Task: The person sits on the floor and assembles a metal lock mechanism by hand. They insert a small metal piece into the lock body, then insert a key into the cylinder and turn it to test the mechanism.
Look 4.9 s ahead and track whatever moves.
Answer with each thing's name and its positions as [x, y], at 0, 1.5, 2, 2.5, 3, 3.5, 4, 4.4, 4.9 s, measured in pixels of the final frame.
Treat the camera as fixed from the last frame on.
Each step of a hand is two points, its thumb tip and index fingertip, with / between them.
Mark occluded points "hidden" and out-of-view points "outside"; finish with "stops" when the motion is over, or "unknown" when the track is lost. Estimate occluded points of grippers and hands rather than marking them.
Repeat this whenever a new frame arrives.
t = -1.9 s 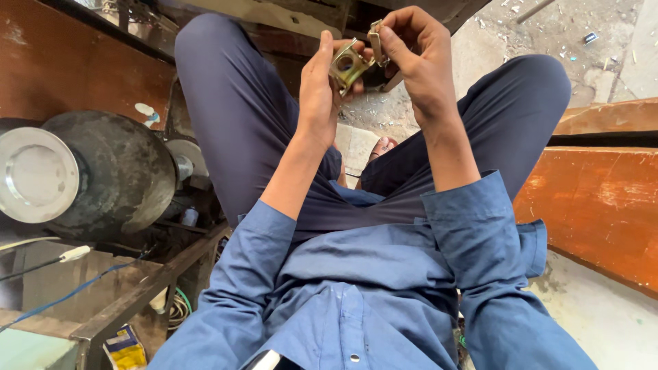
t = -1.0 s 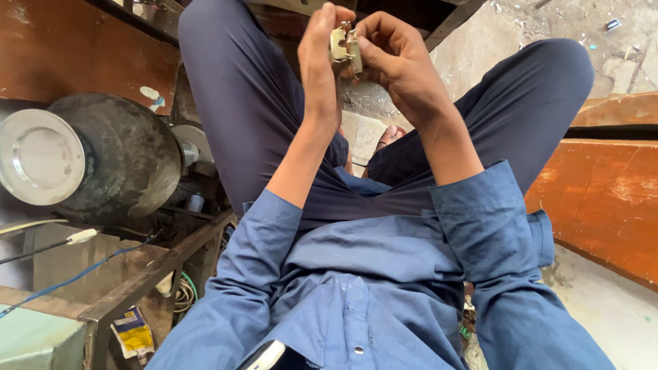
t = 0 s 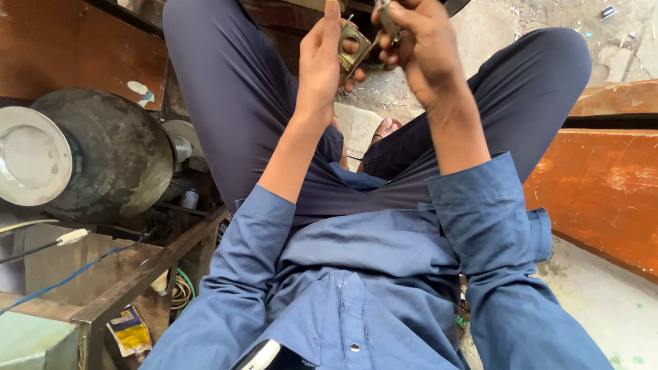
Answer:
brass lock body with round hole: [352, 48] [340, 23] [338, 23] [335, 25] [337, 29] [342, 37] [344, 36] [344, 36] [338, 39]
narrow metal latch piece: [388, 20] [360, 15] [357, 14] [352, 18] [353, 22] [357, 29] hidden hidden hidden
left hand: [330, 6]/[356, 33] [333, 8]/[346, 8] [328, 9]/[341, 13] [317, 8]/[337, 28] [317, 10]/[338, 27] [325, 7]/[343, 34] [331, 11]/[345, 39] [329, 11]/[341, 36] [318, 15]/[334, 31]
right hand: [393, 5]/[383, 7] [368, 26]/[375, 10] [361, 25]/[372, 17] [357, 27]/[359, 26] [363, 27]/[364, 23] [364, 24]/[366, 19] [361, 28]/[373, 20] [375, 12]/[381, 15] [361, 25]/[363, 31]

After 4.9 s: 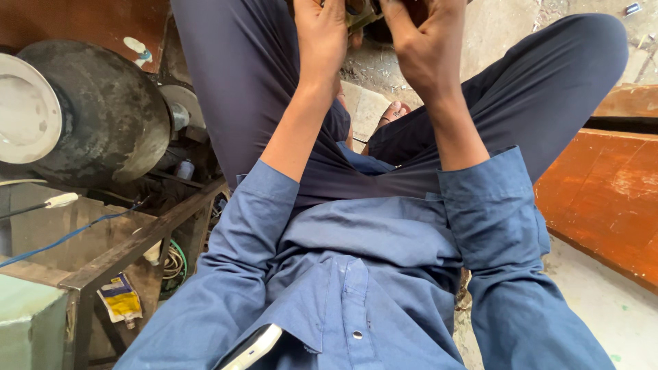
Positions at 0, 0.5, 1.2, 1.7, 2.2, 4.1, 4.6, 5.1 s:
brass lock body with round hole: [359, 10] [355, 13] [357, 10] [355, 9] [357, 8] [356, 22] [356, 24] hidden
left hand: outside/[355, 2] outside/[347, 9] outside/[353, 3] outside/[351, 3] outside/[355, 8] outside/[361, 16] [347, 2]/[358, 22] [346, 4]/[357, 23]

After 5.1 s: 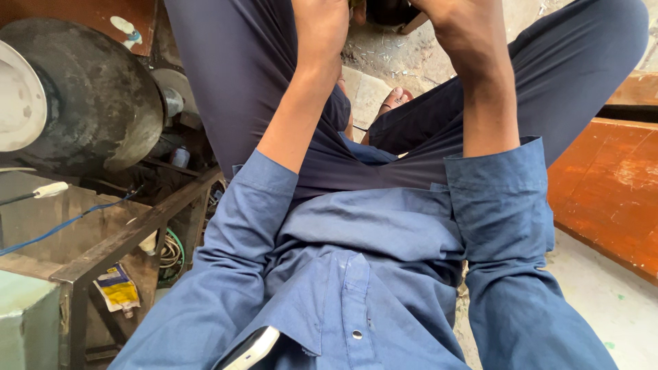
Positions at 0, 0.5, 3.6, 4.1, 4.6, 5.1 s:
right hand: outside/[410, 7] outside/[412, 3] outside outside outside outside

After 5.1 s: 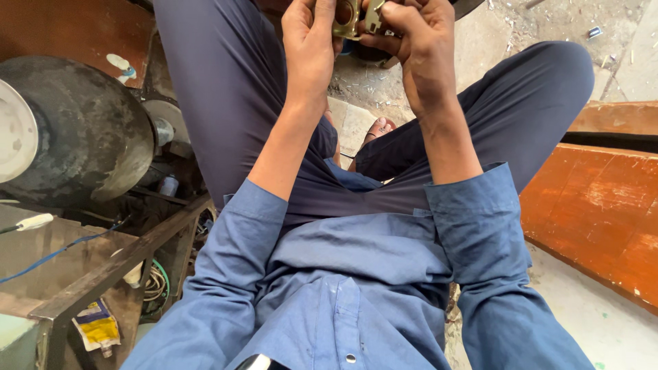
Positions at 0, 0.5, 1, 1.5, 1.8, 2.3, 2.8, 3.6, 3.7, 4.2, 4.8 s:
brass lock body with round hole: [347, 15] [343, 18] [345, 27] [340, 29] [333, 13] [328, 15] [331, 11] [339, 14] [340, 13] [332, 11] [340, 9]
narrow metal latch piece: [374, 16] [361, 12] [358, 24] [372, 15] [379, 10] [354, 24] [369, 25] [370, 26] [368, 24] [361, 8] [365, 14]
left hand: outside/[341, 8] outside/[338, 13] outside/[335, 26] outside/[342, 18] outside outside outside outside outside outside outside
right hand: [393, 7]/outside [364, 17]/[369, 5] [380, 14]/[382, 18] unknown

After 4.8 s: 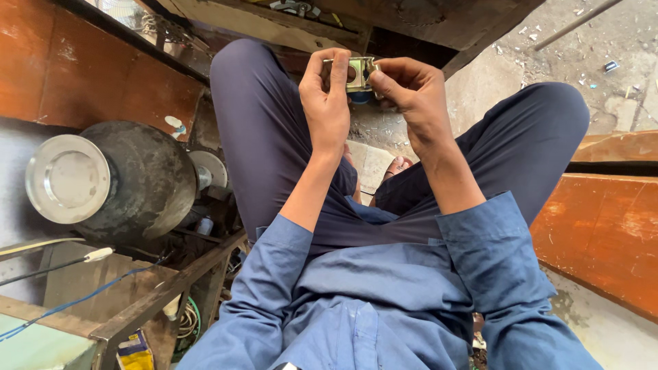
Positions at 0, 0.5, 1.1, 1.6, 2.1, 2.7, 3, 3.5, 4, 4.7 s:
brass lock body with round hole: [353, 74] [353, 74] [351, 76] [354, 78] [353, 77] [353, 79] [354, 80] [360, 81] stops
left hand: [344, 54]/[349, 58] [344, 54]/[352, 58] [347, 55]/[347, 59] [347, 54]/[352, 56] [345, 55]/[347, 70] [345, 59]/[348, 68] [347, 59]/[346, 73] [353, 59]/[357, 68] [354, 64]/[363, 74] [354, 60]/[352, 69]
right hand: [376, 76]/[374, 67] [385, 63]/[378, 63] [385, 65]/[377, 66] [388, 70]/[376, 66] [377, 75]/[373, 67] [381, 76]/[377, 71] [382, 75]/[379, 72] [390, 72]/[387, 70] [388, 73]/[390, 73] [384, 76]/[386, 71]

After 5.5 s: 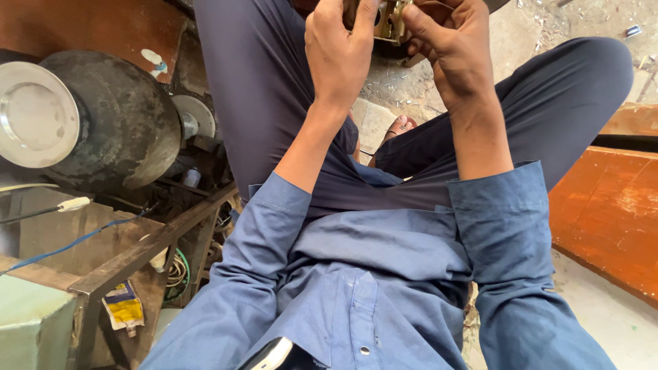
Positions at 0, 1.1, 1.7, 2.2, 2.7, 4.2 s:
brass lock body with round hole: [379, 18] [383, 21] [380, 24] [382, 25] [382, 30] [388, 40]
left hand: outside/[359, 19] outside/[359, 19] [366, 3]/[358, 21] [364, 5]/[355, 18] [362, 12]/[364, 35] [371, 29]/[367, 41]

